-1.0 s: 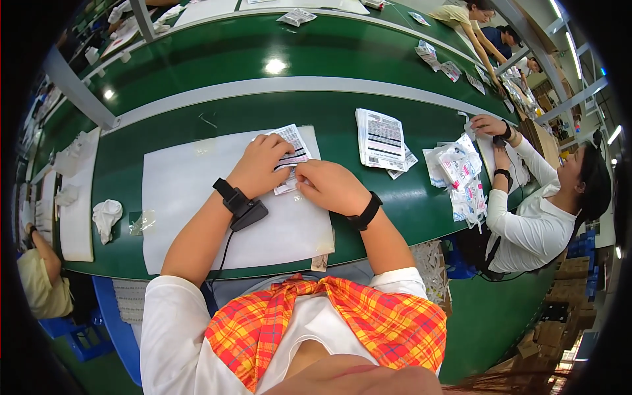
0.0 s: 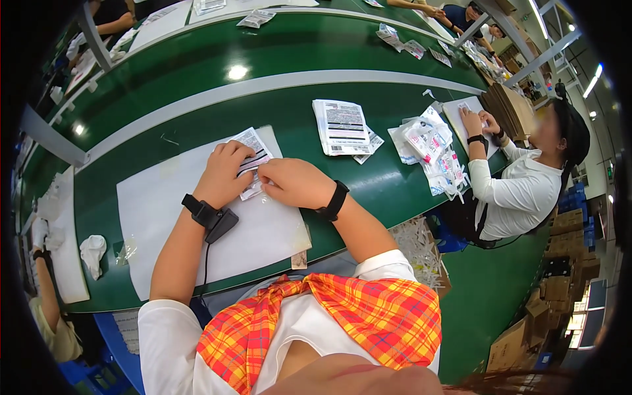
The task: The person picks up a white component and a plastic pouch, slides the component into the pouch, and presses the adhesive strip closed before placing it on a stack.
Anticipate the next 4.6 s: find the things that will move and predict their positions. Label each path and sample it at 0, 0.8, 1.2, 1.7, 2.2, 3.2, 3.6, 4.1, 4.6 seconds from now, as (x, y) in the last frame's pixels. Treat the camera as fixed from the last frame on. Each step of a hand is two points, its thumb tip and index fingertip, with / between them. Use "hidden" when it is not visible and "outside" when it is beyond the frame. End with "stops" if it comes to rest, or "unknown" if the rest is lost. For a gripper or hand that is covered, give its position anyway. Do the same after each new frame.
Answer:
left hand: (246, 174)/(251, 154) (253, 174)/(255, 155) (254, 173)/(253, 161) (251, 176)/(246, 171) (251, 172)/(257, 152) stops

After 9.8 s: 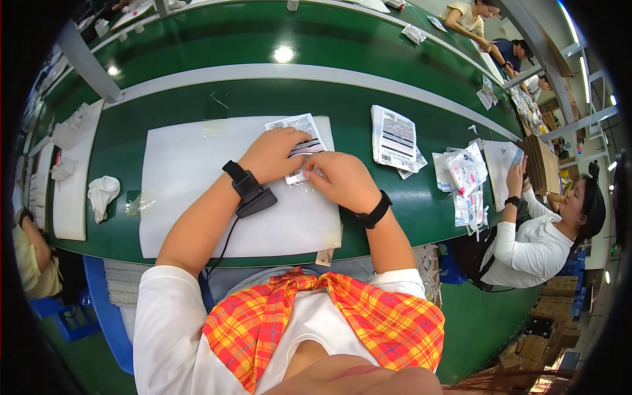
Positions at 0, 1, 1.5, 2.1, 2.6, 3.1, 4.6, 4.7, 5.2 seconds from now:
right hand: (308, 175)/(313, 170) (307, 175)/(313, 170) (308, 179)/(314, 171) (312, 184)/(316, 174) (318, 169)/(326, 163) (318, 182)/(320, 171) (320, 172)/(314, 168) (320, 172)/(314, 168) (324, 168)/(320, 162)

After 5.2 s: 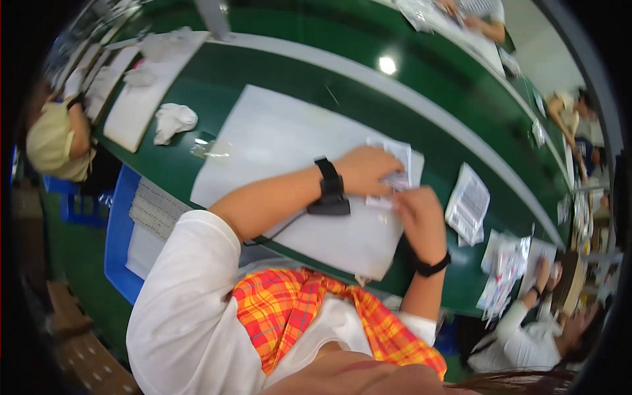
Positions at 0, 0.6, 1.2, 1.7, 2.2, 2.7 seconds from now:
left hand: (385, 189)/(396, 171) (384, 187)/(394, 168) (380, 196)/(394, 168) (378, 184)/(391, 169) (379, 176)/(398, 166) (378, 173)/(396, 164)
right hand: (400, 204)/(399, 197) (402, 219)/(389, 208) (405, 213)/(394, 204) (402, 209)/(396, 200) (393, 213)/(388, 199) (392, 203)/(393, 187)

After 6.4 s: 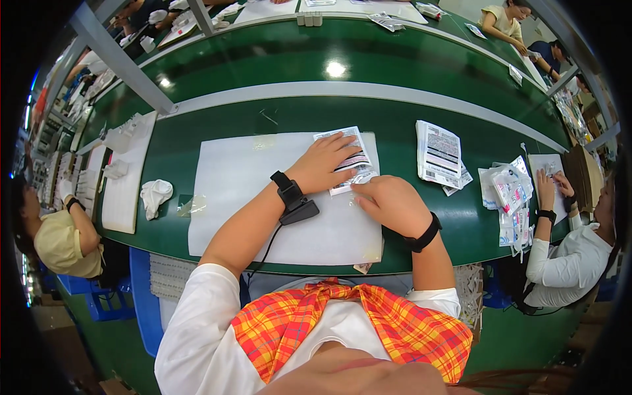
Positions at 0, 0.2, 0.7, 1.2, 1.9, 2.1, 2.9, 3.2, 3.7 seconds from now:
right hand: (361, 200)/(356, 189) (361, 200)/(356, 189) (364, 196)/(362, 188) (371, 191)/(367, 184) (371, 195)/(368, 189) (383, 185)/(383, 180) (385, 173)/(371, 166) (382, 170)/(371, 167) (389, 165)/(374, 160)

